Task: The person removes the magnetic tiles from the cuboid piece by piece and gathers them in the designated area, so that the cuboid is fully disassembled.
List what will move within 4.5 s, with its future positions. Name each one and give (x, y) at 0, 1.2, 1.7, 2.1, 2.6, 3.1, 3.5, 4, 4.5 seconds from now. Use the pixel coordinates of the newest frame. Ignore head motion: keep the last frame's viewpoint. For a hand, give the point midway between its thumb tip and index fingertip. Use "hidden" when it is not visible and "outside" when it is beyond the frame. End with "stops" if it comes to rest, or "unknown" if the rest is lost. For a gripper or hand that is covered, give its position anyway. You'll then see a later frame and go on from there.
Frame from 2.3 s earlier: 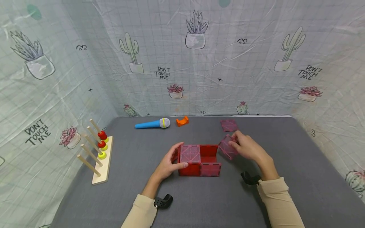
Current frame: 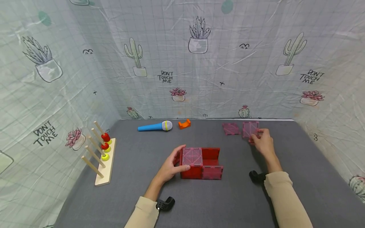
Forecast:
right hand: (255, 133) (257, 132) (257, 132) (256, 133) (258, 129) (256, 131) (253, 132) (249, 133) (247, 129)

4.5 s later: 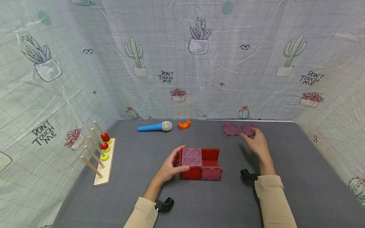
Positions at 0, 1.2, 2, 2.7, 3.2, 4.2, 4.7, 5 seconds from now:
right hand: (246, 130) (231, 127) (219, 133) (209, 143) (205, 153) (209, 168) (213, 170) (214, 170)

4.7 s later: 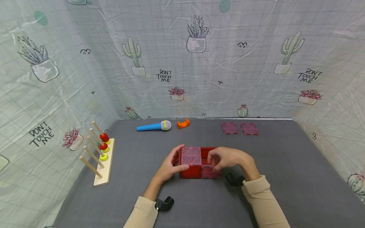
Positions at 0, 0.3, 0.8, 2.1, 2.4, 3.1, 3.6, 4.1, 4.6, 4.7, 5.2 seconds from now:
translucent purple square tile: (210, 172) (210, 172) (210, 172) (212, 170) (216, 172) (220, 157) (225, 150) (229, 144) (234, 141) (234, 141) (236, 138)
right hand: (212, 169) (214, 169) (217, 168) (220, 168) (222, 166) (226, 153) (229, 145) (232, 140) (237, 136) (237, 136) (240, 136)

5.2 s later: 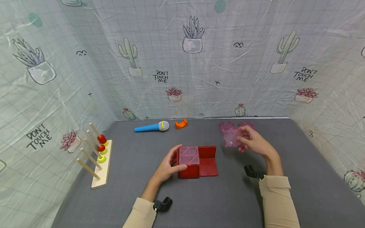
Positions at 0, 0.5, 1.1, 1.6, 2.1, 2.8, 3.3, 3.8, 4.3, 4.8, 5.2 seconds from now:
translucent purple square tile: (233, 137) (237, 134) (238, 132) (238, 132) (236, 133) (236, 130) (245, 124) (248, 123) (255, 121) (264, 123) (269, 126)
right hand: (237, 135) (240, 134) (243, 134) (242, 134) (241, 135) (242, 131) (253, 125) (255, 124) (259, 123) (269, 126) (274, 128)

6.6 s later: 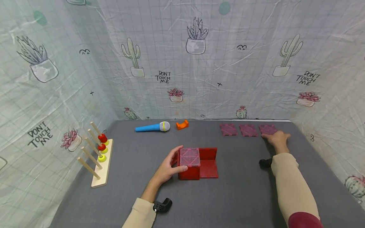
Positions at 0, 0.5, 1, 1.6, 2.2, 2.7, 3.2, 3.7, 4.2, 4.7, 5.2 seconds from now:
right hand: (271, 136) (271, 135) (272, 131) (272, 130) (271, 124) (267, 122) (258, 120) (243, 121) (228, 128) (216, 136) (211, 143)

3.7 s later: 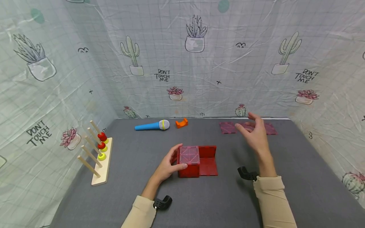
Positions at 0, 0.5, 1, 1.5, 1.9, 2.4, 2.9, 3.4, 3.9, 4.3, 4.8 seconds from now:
red square tile: (207, 151) (207, 151) (207, 151) (207, 151) (207, 151) (207, 151) (207, 150) (207, 150) (208, 148) (209, 146) (216, 141)
right hand: (243, 118) (227, 125) (215, 134) (211, 141) (210, 149) (209, 153) (210, 152) (209, 151) (210, 151) (212, 149) (217, 142)

